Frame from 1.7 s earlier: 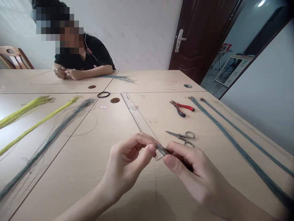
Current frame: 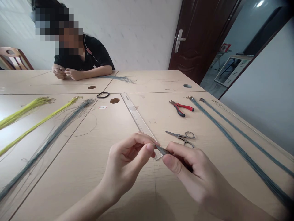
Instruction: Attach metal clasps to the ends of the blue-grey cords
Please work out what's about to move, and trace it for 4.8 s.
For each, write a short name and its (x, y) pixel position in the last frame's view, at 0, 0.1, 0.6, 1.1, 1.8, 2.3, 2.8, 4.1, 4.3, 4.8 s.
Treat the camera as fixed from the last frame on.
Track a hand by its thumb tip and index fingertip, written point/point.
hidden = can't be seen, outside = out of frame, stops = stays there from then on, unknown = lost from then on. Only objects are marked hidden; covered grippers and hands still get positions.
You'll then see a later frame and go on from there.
pink thread snips: (174, 157) (175, 156) (174, 158) (173, 158) (174, 156) (173, 158) (176, 140) (196, 124) stops
thin cord with small metal clasp: (153, 144) (153, 143) (154, 145) (154, 145) (154, 145) (154, 145) (154, 146) (160, 145) stops
left hand: (153, 143)/(157, 153) (153, 143)/(156, 154) (155, 144)/(157, 155) (154, 144)/(157, 154) (153, 145)/(156, 154) (154, 145)/(157, 155) (154, 146)/(156, 157) (159, 143)/(161, 155) (161, 146)/(158, 162) (163, 149)/(162, 157)
right hand: (163, 155)/(167, 171) (163, 155)/(168, 171) (162, 154)/(163, 168) (162, 154)/(166, 169) (164, 154)/(171, 171) (161, 154)/(173, 172) (171, 141)/(181, 160) (164, 145)/(159, 147) (163, 146)/(161, 152) (166, 146)/(164, 152)

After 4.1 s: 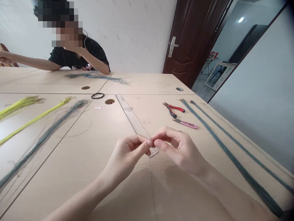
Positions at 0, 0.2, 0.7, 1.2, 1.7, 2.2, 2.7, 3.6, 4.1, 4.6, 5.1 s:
clear plastic ruler: (134, 122) (134, 122) (134, 122) (134, 122) (134, 122) (134, 122) (134, 122) (139, 136) (153, 159) (181, 156) (256, 145)
thin cord with small metal clasp: (153, 142) (153, 143) (154, 144) (154, 145) (154, 144) (154, 145) (152, 144) (101, 110) (119, 117) (133, 125) (140, 133)
left hand: (152, 140)/(153, 150) (153, 142)/(151, 157) (156, 145)/(155, 152) (154, 146)/(153, 153) (154, 145)/(154, 153) (154, 147)/(156, 152) (152, 143)/(153, 151) (99, 107)/(100, 110) (117, 115)/(119, 118) (133, 124)/(133, 129) (137, 130)/(139, 138)
right hand: (156, 141)/(152, 144) (155, 142)/(154, 148) (158, 142)/(157, 147) (157, 145)/(157, 149) (158, 144)/(154, 146) (158, 144)/(157, 148) (161, 143)/(159, 147) (160, 156)/(149, 161) (187, 203)/(179, 186) unknown

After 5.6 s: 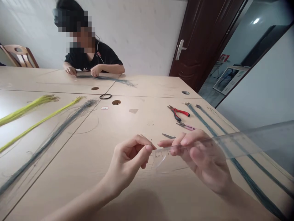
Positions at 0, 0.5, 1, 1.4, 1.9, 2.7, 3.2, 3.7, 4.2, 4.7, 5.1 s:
clear plastic ruler: (232, 146) (199, 152) (199, 152) (199, 151) (199, 151) (159, 141) (153, 140) stops
thin cord with small metal clasp: (152, 146) (152, 148) (153, 150) (154, 150) (154, 150) (150, 140) (160, 153) (162, 156) (162, 155) (163, 159) (164, 163)
left hand: (151, 145)/(152, 154) (153, 149)/(155, 158) (153, 151)/(156, 160) (153, 152)/(156, 160) (153, 153)/(156, 161) (148, 139)/(149, 147) (156, 157)/(160, 163) (157, 158)/(159, 163) (160, 154)/(157, 163) (158, 159)/(158, 165) (159, 164)/(160, 169)
right hand: (193, 150)/(187, 148) (179, 158)/(182, 153) (180, 154)/(185, 150) (180, 154)/(185, 149) (180, 153)/(183, 149) (161, 153)/(172, 165) (162, 150)/(163, 156) (163, 156)/(165, 160) (168, 161)/(167, 159) (165, 160)/(167, 165) (168, 165)/(170, 170)

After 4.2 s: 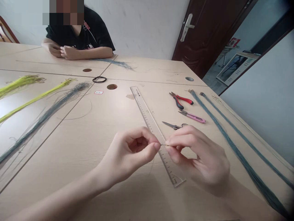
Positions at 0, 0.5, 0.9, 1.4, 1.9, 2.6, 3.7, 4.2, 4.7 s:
thin cord with small metal clasp: (163, 145) (163, 149) (165, 154) (165, 156) stops
left hand: (160, 144)/(157, 153) (157, 149)/(158, 156) (159, 155)/(161, 160) (160, 157)/(161, 166) (161, 158)/(161, 167) (162, 157)/(160, 167) (160, 157)/(157, 167) (158, 159)/(156, 168) (158, 159)/(156, 168)
right hand: (170, 151)/(169, 150) (166, 150)/(169, 156) (169, 156)/(172, 162) (168, 158)/(171, 163) (170, 158)/(169, 161) (173, 156)/(168, 164) (174, 154)/(168, 162) (171, 150)/(173, 168) (167, 152)/(175, 168)

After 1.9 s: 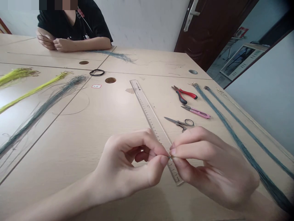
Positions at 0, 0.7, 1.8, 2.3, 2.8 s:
left hand: (164, 158)/(165, 169) (165, 157)/(164, 169) (163, 157)/(160, 169) stops
right hand: (174, 158)/(174, 163) (179, 157)/(173, 165) (179, 155)/(173, 163) (177, 149)/(178, 169) (172, 152)/(181, 170)

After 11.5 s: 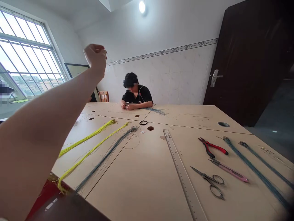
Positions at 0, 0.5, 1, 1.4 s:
thin cord with small metal clasp: (108, 56) (110, 42) (192, 169) (189, 168)
left hand: (106, 49)/(104, 48) (102, 22)/(111, 26) (194, 164)/(194, 164) (188, 164)/(186, 161)

